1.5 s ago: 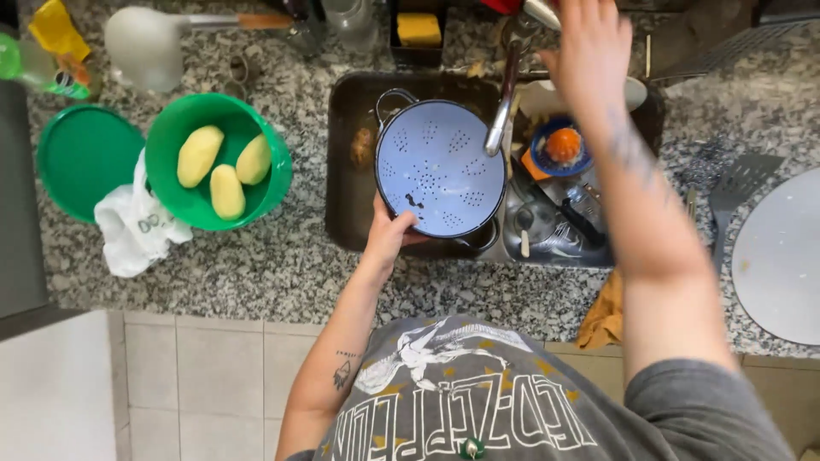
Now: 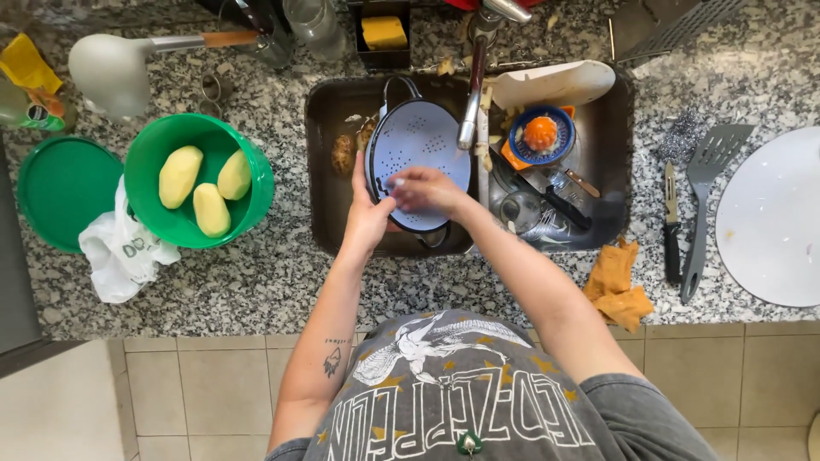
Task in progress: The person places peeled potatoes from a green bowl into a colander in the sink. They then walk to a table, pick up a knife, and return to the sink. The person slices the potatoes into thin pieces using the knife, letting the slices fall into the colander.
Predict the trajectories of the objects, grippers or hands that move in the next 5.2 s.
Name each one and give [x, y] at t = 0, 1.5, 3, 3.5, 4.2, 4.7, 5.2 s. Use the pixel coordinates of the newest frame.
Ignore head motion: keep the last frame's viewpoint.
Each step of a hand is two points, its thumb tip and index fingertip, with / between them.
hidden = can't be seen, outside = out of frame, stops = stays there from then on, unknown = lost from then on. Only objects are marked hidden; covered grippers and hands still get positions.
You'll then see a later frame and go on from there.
light blue enamel colander: [420, 164] [388, 163] [440, 224] [442, 224] [489, 213] [432, 236] [352, 209]
orange cloth: [618, 287] [618, 287] [618, 287] [618, 287] [618, 287] [618, 287] [524, 294]
chrome faucet handle: [507, 9] [484, 7] hidden hidden [491, 42] [491, 42] hidden
left hand: [392, 204]/[360, 151] [341, 201]/[339, 149] [379, 264]/[369, 241] [360, 251]/[358, 230] [338, 304]/[343, 320] [390, 283]/[371, 234] [316, 267]/[304, 236]
right hand: [401, 177]/[395, 173] [513, 62]/outside [495, 248]/[510, 226] [492, 255]/[500, 228] [533, 254]/[540, 236] [506, 264]/[502, 255] [503, 316]/[503, 286]

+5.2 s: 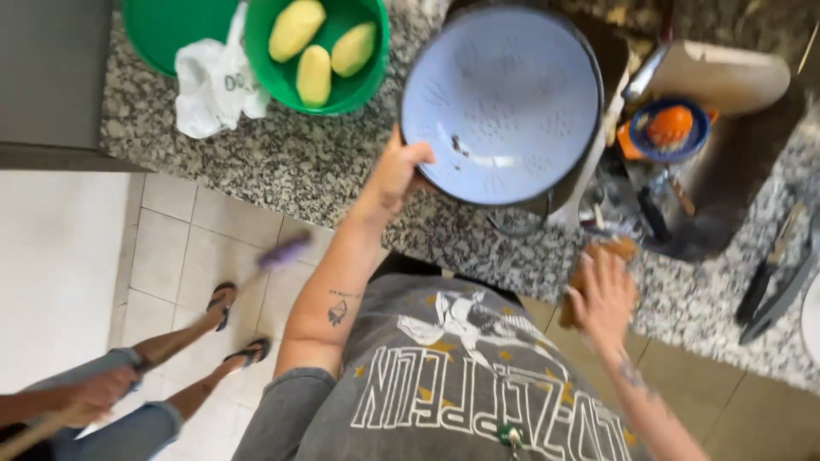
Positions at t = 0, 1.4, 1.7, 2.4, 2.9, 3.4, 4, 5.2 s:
light blue enamel colander: [501, 106] [450, 106] [468, 116] [539, 142] [570, 167] [575, 170] [548, 158] [477, 119]
peeled potato: [313, 76] [313, 76] [313, 76] [320, 85] [325, 93] [346, 91] [344, 104] [369, 142]
peeled potato: [354, 49] [354, 49] [354, 49] [354, 49] [356, 34] [361, 54] [364, 73] [428, 87]
orange cloth: [600, 271] [625, 270] [654, 281] stops
left hand: [438, 155]/[431, 120] [375, 126]/[388, 81] [405, 136]/[396, 80] [350, 56]/[333, 4] [344, 59]/[340, 16] [350, 106]/[361, 36] [345, 119]/[363, 64] [406, 106]/[435, 61]
right hand: [568, 286]/[584, 255] [619, 261]/[645, 241] [562, 212]/[572, 203] [521, 210]/[536, 218] [545, 230]/[557, 232] [546, 235]/[558, 238] [525, 222]/[540, 222] [485, 184]/[496, 175]

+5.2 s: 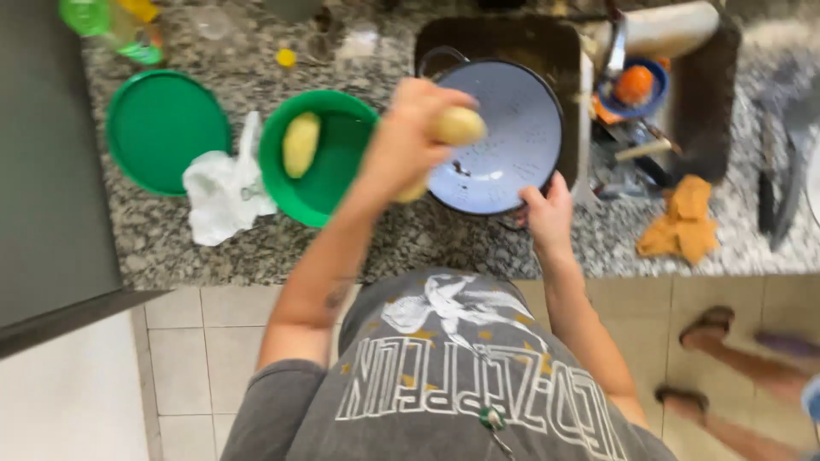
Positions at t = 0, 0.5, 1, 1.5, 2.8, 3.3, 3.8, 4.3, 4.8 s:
light blue enamel colander: [489, 137] [516, 143] [500, 136] [351, 145] [370, 137] stops
large peeled potato: [301, 143] [310, 121] [473, 133] [385, 165] stops
peeled potato: [411, 190] [375, 123] stops
peeled potato: [457, 125] [347, 142] stops
green plastic bowl: [325, 158] [325, 158] [325, 158] [273, 169] hidden [421, 149] stops
orange cloth: [680, 223] [680, 223] [680, 223] [680, 223] [680, 223] [680, 223] [744, 228] [757, 233] [757, 233]
left hand: [446, 148]/[468, 102] [329, 149]/[305, 112] [453, 172]/[438, 120] [280, 221]/[251, 200] [305, 189]/[284, 179] [511, 195]/[530, 166] [549, 238]/[556, 218] [524, 258]/[540, 238] [517, 288]/[520, 269]
right hand: [525, 191]/[532, 180] [540, 200]/[549, 192] [527, 196]/[537, 188] [403, 190]/[406, 176] [482, 155]/[494, 123] [659, 228]/[684, 211] [745, 221]/[760, 217] [714, 170]/[713, 152] [603, 100]/[599, 80]

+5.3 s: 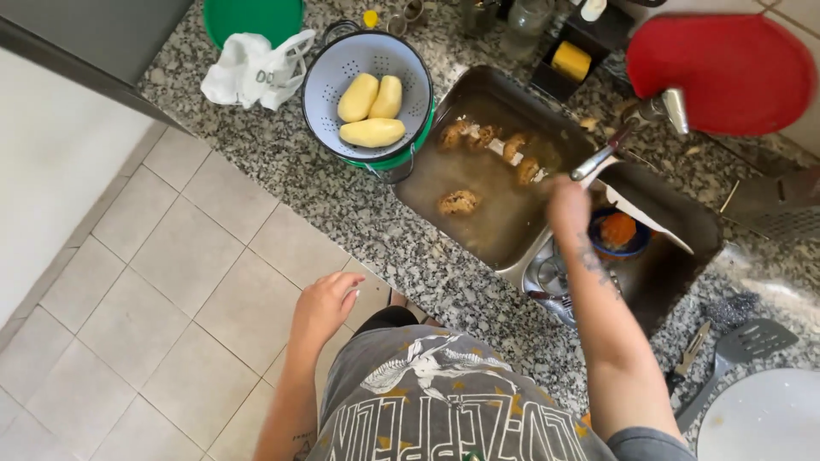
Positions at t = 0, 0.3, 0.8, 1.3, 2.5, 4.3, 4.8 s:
white plastic bag: [252, 72] [252, 72] [252, 72] [258, 19] hidden hidden hidden
left hand: [354, 295]/[364, 281] [367, 290]/[377, 275] [305, 178]/[312, 165] [220, 32]/outside outside outside unknown
right hand: [564, 190]/[561, 179] [522, 252]/[516, 230] [526, 268]/[521, 252] [415, 173]/[413, 158] outside outside outside

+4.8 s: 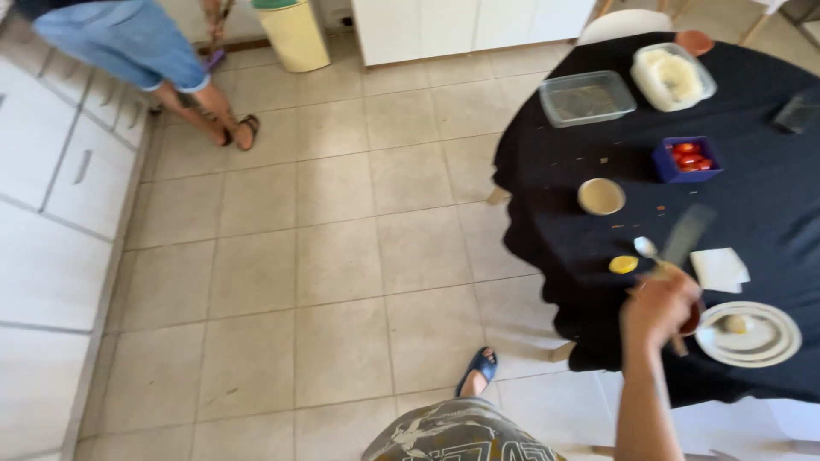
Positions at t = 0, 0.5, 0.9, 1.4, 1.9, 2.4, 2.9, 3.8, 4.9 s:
table knife with pale handle: [679, 246] [237, 355] [131, 319] outside outside outside outside outside outside
right hand: [655, 285]/[663, 273] [242, 362]/[231, 351] [144, 324]/[143, 317] outside outside outside outside outside outside

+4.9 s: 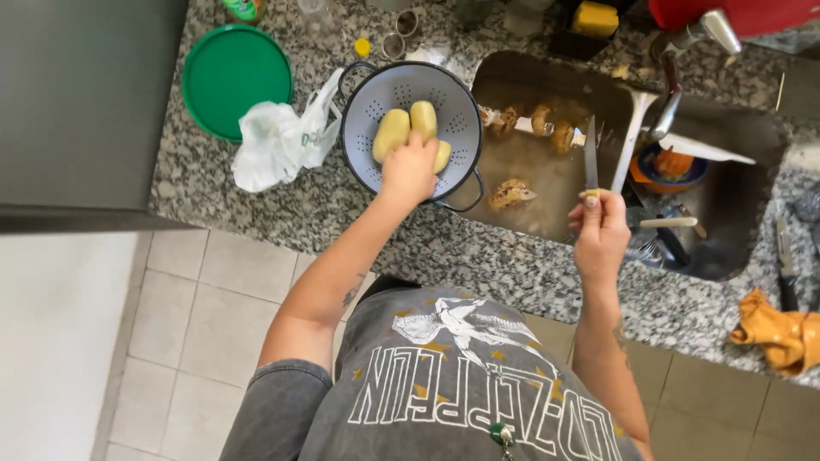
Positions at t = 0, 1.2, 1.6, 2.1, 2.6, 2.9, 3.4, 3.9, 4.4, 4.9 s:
large peeled potato: [433, 158] [377, 174] [378, 162] [386, 163] [384, 163] [380, 159] [385, 144] [386, 150] [384, 137] [390, 148]
table knife with pale handle: [591, 169] [408, 144] [401, 142] [393, 143] [412, 144] [406, 130] [387, 136] [399, 117] [393, 139] [404, 114]
left hand: [432, 179]/[431, 144] [371, 189]/[383, 152] [375, 177]/[381, 143] [380, 178]/[386, 140] [383, 171]/[392, 141] [378, 169]/[390, 139] [387, 149]/[390, 131] [384, 151]/[393, 131] [380, 138]/[389, 119] [389, 147]/[399, 124]
right hand: [595, 194]/[585, 195] [389, 189]/[408, 184] [394, 172]/[399, 185] [380, 177]/[405, 176] [395, 176]/[416, 179] [385, 180]/[414, 162] [392, 158]/[400, 174] [375, 162]/[408, 167] [397, 158]/[401, 183] [381, 160]/[414, 169]

